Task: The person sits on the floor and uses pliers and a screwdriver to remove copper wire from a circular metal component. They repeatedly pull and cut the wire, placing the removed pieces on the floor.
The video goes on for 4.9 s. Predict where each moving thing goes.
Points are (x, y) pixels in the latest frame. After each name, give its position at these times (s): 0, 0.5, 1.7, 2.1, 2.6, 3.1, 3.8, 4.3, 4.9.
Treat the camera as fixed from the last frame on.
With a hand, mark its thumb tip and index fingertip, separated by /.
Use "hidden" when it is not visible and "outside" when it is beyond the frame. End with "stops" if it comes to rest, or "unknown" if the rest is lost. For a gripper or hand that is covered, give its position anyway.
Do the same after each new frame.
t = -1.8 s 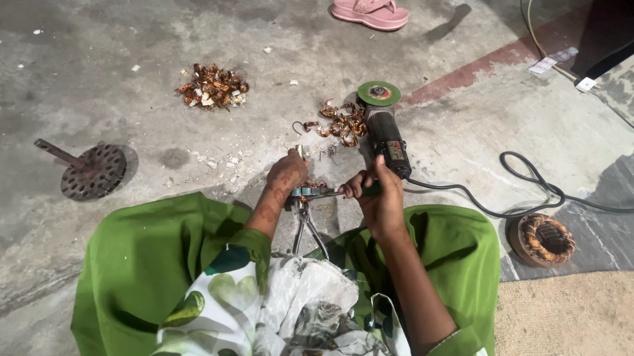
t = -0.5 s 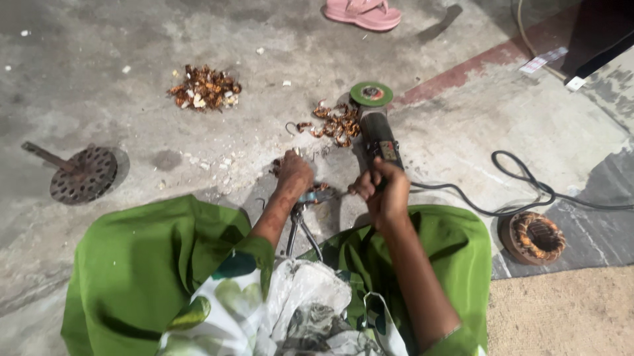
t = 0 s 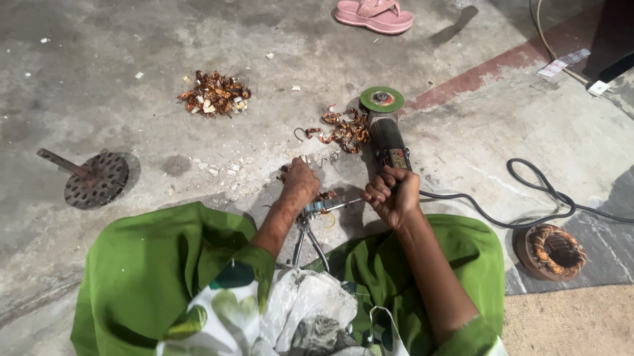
slotted metal stator disc with shaft and copper wire: (315, 206) (300, 208) (307, 195) (306, 197) (312, 202) (308, 198) (285, 192) (286, 194) (302, 202)
green-handled screwdriver: (365, 199) (388, 229) (338, 199) (338, 199) (338, 199) (333, 192) (362, 221) (351, 215) (347, 215)
left hand: (314, 176)/(305, 167) (312, 168)/(316, 173) (302, 170)/(291, 163) (302, 171)/(291, 164) (305, 177)/(295, 165) (302, 175)/(286, 165) (287, 160)/(281, 171) (289, 160)/(275, 163) (308, 178)/(295, 168)
right hand: (387, 165)/(394, 179) (400, 174)/(409, 195) (527, 293)/(545, 288) (532, 259)/(539, 266) (347, 163)/(344, 153) (342, 218)/(344, 201) (392, 239)/(387, 225) (372, 231)/(374, 212) (354, 222)/(359, 220)

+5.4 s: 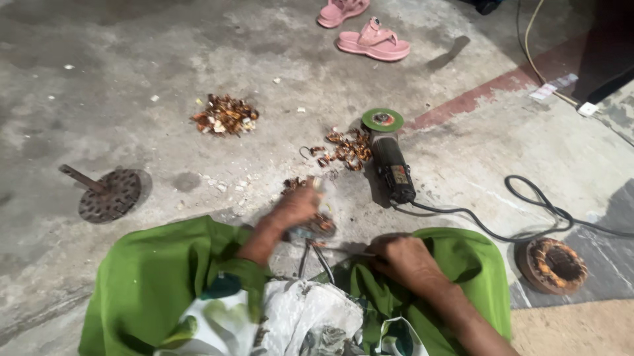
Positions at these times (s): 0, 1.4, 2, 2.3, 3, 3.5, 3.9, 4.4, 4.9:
slotted metal stator disc with shaft and copper wire: (310, 228) (307, 207) (298, 211) (296, 208) (296, 211) stops
green-handled screwdriver: (365, 255) (385, 209) stops
metal cutting pliers: (314, 259) (314, 259) (314, 259) (314, 259) (314, 259) (314, 259) (314, 259) (325, 253) (353, 252)
left hand: (319, 204)/(325, 186) (300, 190)/(292, 184) (295, 188)/(286, 187) (292, 190)/(282, 188) (293, 190)/(278, 188) (295, 187)/(277, 185) (296, 186)/(275, 184) (298, 190)/(273, 186) (297, 197)/(271, 187)
right hand: (372, 263)/(370, 254) (368, 210)/(383, 165) (574, 292)/(568, 133) unknown

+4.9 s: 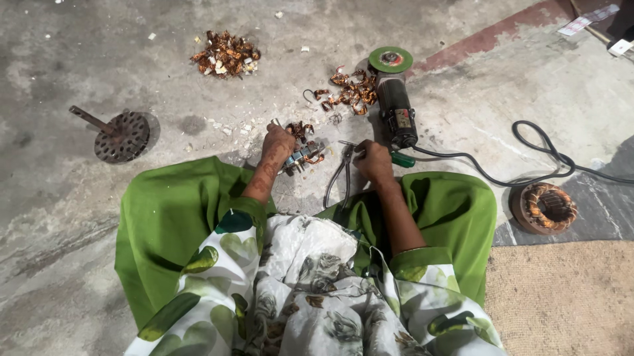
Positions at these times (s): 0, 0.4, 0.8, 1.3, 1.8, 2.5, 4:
left hand: (299, 140)/(273, 130) (299, 141)/(274, 131) (301, 140)/(281, 127) (304, 142)/(290, 131) (309, 139)/(294, 131) (310, 135)/(298, 130) (307, 132)/(300, 140)
right hand: (348, 153)/(351, 143) (379, 134)/(379, 133) (315, 166)/(323, 152) (312, 171)/(313, 155) (309, 160)/(318, 154) (312, 159)/(316, 169) (351, 147)/(361, 121)

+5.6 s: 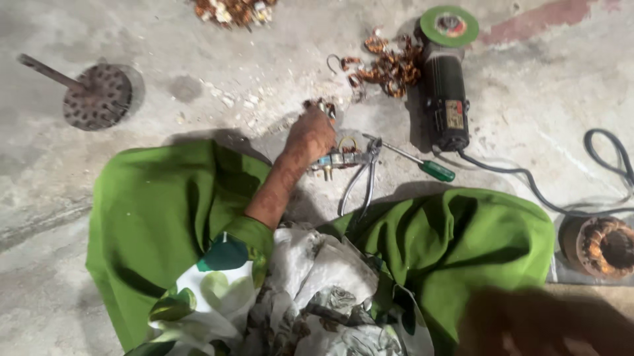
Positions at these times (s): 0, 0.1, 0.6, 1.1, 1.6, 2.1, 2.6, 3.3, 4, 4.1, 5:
slotted metal stator disc with shaft and copper wire: (337, 159) (336, 159) (322, 157) (328, 167) (329, 170) (326, 170) (320, 168) (301, 165) (316, 165) (317, 164) (322, 165)
metal cutting pliers: (365, 175) (365, 175) (361, 178) (376, 191) (410, 170) (395, 166) (378, 189) (343, 219) (347, 223) (347, 221) (350, 206)
left hand: (332, 129)/(327, 128) (333, 126)/(327, 124) (326, 117)/(310, 123) (332, 126)/(313, 126) (332, 132)/(320, 134) (332, 148)/(320, 141) (322, 133)/(309, 137) (311, 124)/(301, 132) (339, 128)/(320, 134) (337, 129)/(316, 133) (346, 126)/(327, 126)

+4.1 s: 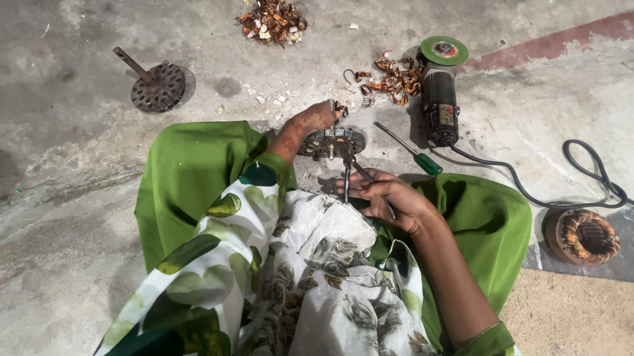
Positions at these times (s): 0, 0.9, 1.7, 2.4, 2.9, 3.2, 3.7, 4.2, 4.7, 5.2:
slotted metal stator disc with shaft and copper wire: (332, 143) (336, 144) (348, 150) (345, 153) (348, 157) (332, 147) (335, 142) (337, 144) (343, 147) (318, 132)
metal cutting pliers: (355, 173) (357, 168) (360, 177) (357, 186) (356, 188) (352, 174) (350, 167) (360, 169) (364, 181) (395, 155)
left hand: (350, 114)/(332, 119) (357, 111)/(342, 112) (355, 110)/(348, 111) (359, 115)/(348, 108) (360, 118)/(350, 105) (345, 104)/(328, 102) (353, 106)/(324, 108) (365, 141)/(350, 127) (367, 152)/(356, 132) (323, 109)/(313, 121)
right hand: (364, 193)/(353, 179) (356, 183)/(366, 182) (352, 192)/(364, 193) (351, 202)/(359, 201) (357, 214)/(365, 206) (359, 199)/(368, 186) (346, 196)/(364, 179) (346, 189)/(364, 186) (350, 202)/(364, 194) (380, 183)/(393, 172)

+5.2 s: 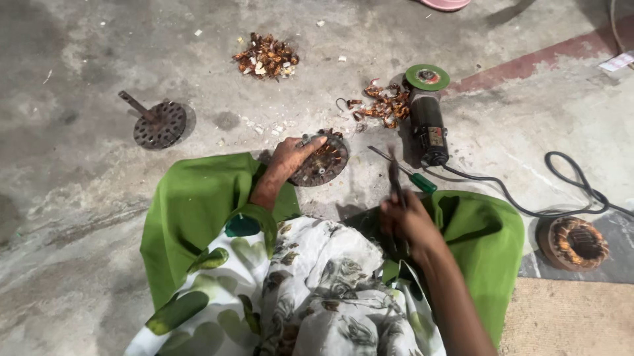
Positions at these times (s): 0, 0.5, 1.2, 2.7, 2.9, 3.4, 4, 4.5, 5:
slotted metal stator disc with shaft and copper wire: (319, 160) (320, 158) (333, 161) (319, 159) (327, 163) (322, 164) (333, 168) (333, 167) (326, 162)
metal cutting pliers: (395, 181) (370, 161) (354, 183) (387, 187) (390, 165) (355, 193) (349, 187) (358, 195) (386, 175)
small tuft of copper wire: (391, 151) (389, 153) (386, 154) (385, 153) (371, 157) (363, 135) stops
left hand: (323, 140)/(313, 150) (323, 132)/(312, 140) (345, 124)/(328, 142) (316, 129)/(305, 133) (330, 144)/(318, 142) (325, 140)/(313, 135) (337, 155)/(328, 144) (333, 153)/(322, 142) (324, 143)/(314, 136)
right hand: (382, 206)/(394, 195) (372, 160)/(363, 154) (359, 186)/(351, 183) (387, 198)/(379, 190) (390, 180)/(380, 160) (364, 210)/(352, 202) (357, 207)/(345, 205) (361, 202)/(359, 208) (391, 170)/(376, 180)

